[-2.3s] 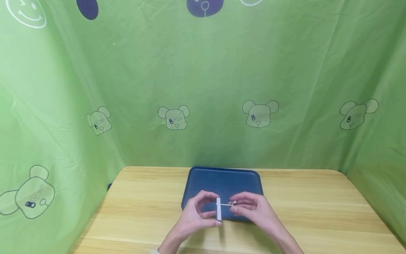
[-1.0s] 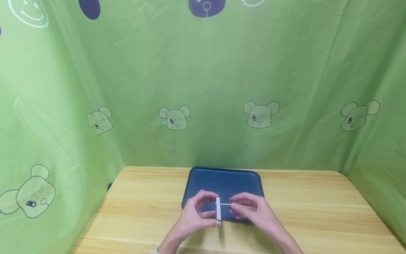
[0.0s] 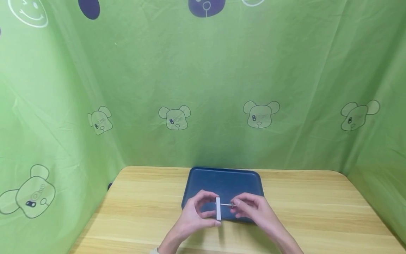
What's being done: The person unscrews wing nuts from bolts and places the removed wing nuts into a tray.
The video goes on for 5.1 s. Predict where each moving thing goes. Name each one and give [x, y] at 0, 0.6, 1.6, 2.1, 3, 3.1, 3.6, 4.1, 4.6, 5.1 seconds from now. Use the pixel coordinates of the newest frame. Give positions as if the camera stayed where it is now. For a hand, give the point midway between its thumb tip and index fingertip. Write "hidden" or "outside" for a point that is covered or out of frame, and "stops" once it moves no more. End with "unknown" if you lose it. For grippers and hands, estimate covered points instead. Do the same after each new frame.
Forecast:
square metal plate with bolt: [218, 209] [219, 209] [219, 208] [217, 208] [222, 220] [221, 221] [226, 232] [224, 232] stops
left hand: [229, 209] [229, 209] [229, 208] [227, 208] [229, 218] [229, 218] [234, 228] [231, 230] [229, 232] [229, 233]
right hand: [243, 200] [242, 203] [242, 204] [245, 200] [246, 193] [246, 193] [240, 191] [234, 189] [232, 189] [231, 190]

